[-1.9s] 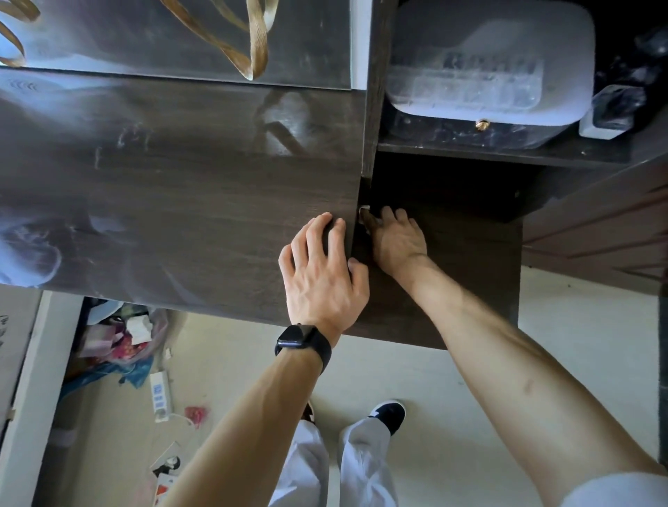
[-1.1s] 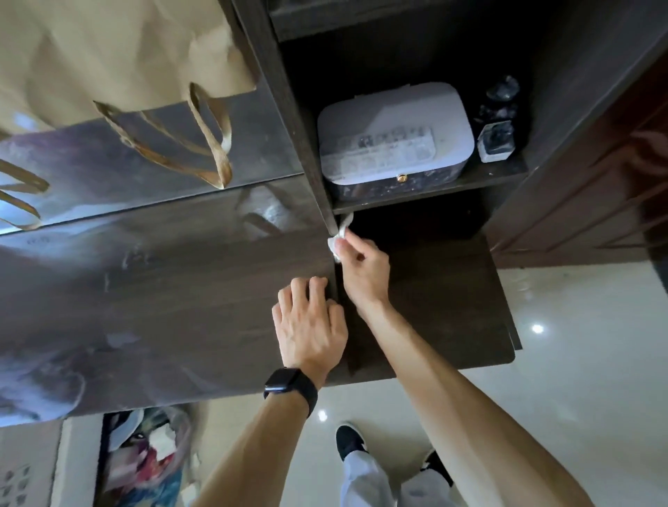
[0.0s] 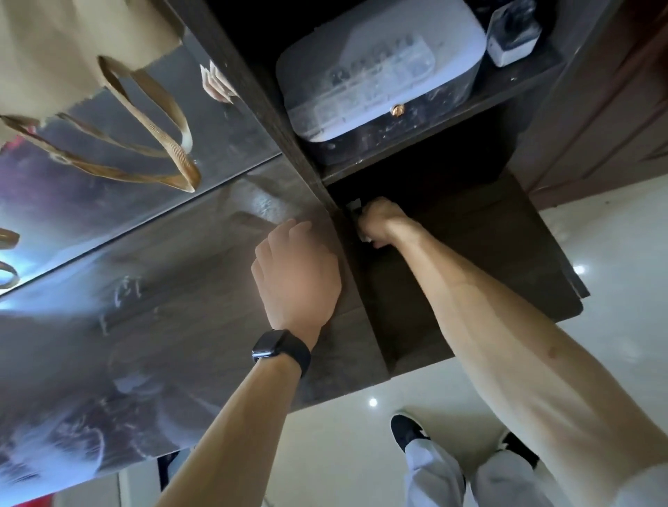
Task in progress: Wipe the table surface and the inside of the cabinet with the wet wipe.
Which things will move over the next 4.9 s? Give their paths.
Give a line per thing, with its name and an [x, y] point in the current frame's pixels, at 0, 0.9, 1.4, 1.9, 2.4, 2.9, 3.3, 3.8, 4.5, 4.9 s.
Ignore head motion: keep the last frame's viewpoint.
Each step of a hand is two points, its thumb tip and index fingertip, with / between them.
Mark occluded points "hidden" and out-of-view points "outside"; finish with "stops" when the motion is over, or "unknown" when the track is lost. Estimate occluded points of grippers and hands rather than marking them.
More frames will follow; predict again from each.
white wet wipe: [358, 216] [366, 266] [361, 236] [365, 237] [401, 323] [479, 323] [551, 323] [537, 279] [529, 223] [530, 444]
left hand: [320, 252]/[305, 231] [317, 250]/[304, 232] [316, 251]/[303, 233] [316, 253]/[303, 233] [317, 254]/[304, 230] [315, 273]/[302, 242] [314, 272]/[302, 243] [313, 272]/[301, 245] [316, 273]/[302, 245] [333, 330]/[325, 297]
right hand: [359, 220]/[362, 222] [390, 311]/[363, 278] [370, 266]/[357, 243] [385, 267]/[354, 238] [420, 343]/[400, 322] [380, 331]/[372, 284] [560, 343]/[552, 319] [520, 318]/[525, 280] [493, 259]/[528, 234] [527, 444]/[530, 429]

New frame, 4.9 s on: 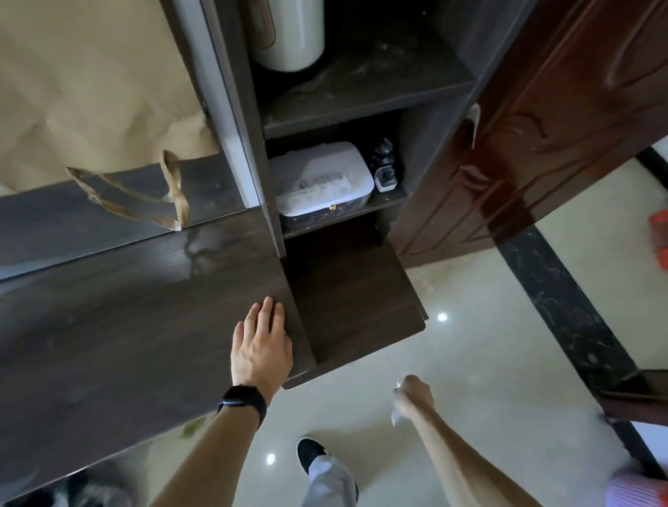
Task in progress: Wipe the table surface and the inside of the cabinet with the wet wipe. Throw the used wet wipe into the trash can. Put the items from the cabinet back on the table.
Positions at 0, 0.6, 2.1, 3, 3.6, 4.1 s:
white wet wipe: [397, 410] outside outside outside hidden hidden
left hand: [281, 334]/[273, 314] outside/[393, 473] outside outside outside unknown
right hand: [395, 410]/[397, 401] outside outside outside outside unknown

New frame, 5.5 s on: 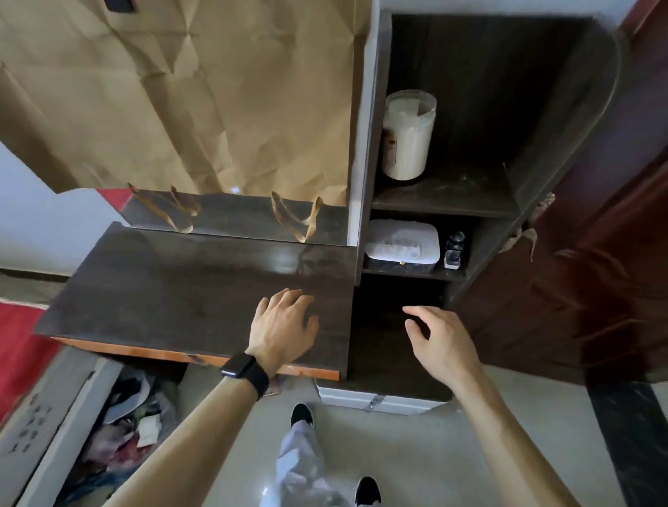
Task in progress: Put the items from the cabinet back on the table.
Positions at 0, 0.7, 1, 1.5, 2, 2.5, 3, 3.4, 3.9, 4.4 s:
white-lidded storage box: [402, 245] [402, 245] [403, 252] [404, 292] [333, 329] [229, 288] [207, 281] stops
clear flat plastic case: [394, 251] [394, 251] [394, 251] [392, 306] [313, 339] [167, 315] [140, 308] [162, 310] [298, 338] [406, 352]
left hand: [314, 317]/[312, 297] [364, 242]/[358, 221] [366, 246]/[364, 224] [378, 318]/[372, 277] [300, 352]/[297, 326] [158, 330]/[148, 310] [126, 323]/[117, 303] [143, 326]/[140, 303] [273, 360]/[282, 321] [347, 331]/[342, 298]
right hand: [410, 325]/[406, 312] [426, 241]/[426, 272] [422, 250]/[409, 267] [429, 302]/[421, 312] [354, 334]/[351, 348] [236, 289]/[235, 306] [209, 289]/[209, 304] [212, 286]/[213, 303] [309, 340]/[308, 346] [423, 362]/[425, 364]

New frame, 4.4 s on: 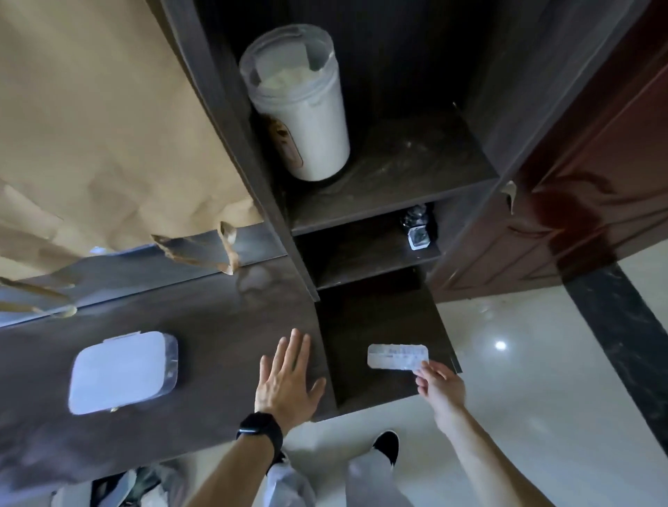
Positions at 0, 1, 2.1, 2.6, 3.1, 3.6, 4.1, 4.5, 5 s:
clear flat plastic case: [398, 356] [386, 344] stops
small square glass bottle: [419, 237] [419, 237] [420, 235] [495, 316] [503, 316] [382, 335] [248, 377] [262, 329] [269, 300]
dark faceted glass bottle: [415, 217] [415, 217] [415, 217] [417, 223] [419, 230] [305, 353] [135, 445] [176, 367] [226, 306]
left hand: [322, 373]/[304, 331] [328, 369]/[307, 330] [369, 312]/[355, 271] [431, 240]/[395, 211] [434, 242]/[401, 230] [328, 358]/[299, 344] [165, 442]/[137, 419] [196, 372]/[179, 353] [239, 319]/[228, 297]
right hand: [421, 365]/[423, 364] [409, 346]/[414, 349] [411, 236]/[427, 236] [487, 313]/[499, 306] [496, 316]/[506, 306] [369, 347]/[373, 333] [232, 392]/[244, 371] [249, 335]/[261, 323] [261, 300]/[273, 294]

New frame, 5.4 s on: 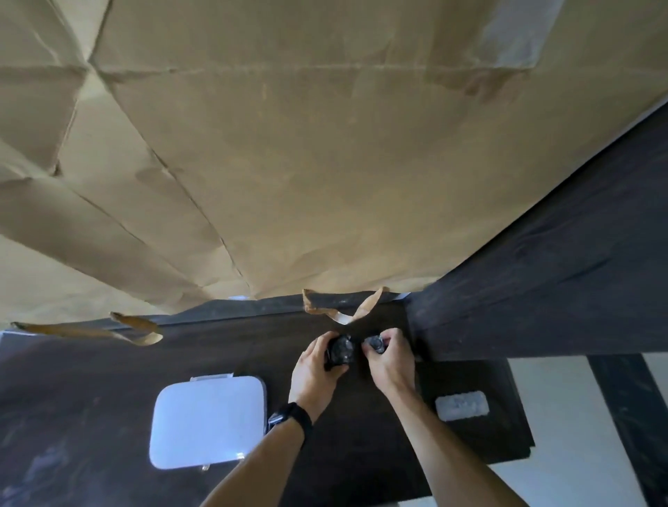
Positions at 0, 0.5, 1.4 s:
left hand: [346, 369]/[337, 336] [346, 369]/[338, 335] [332, 427]/[324, 384]
right hand: [364, 345]/[380, 339] [361, 345]/[378, 337] [373, 435]/[374, 392]

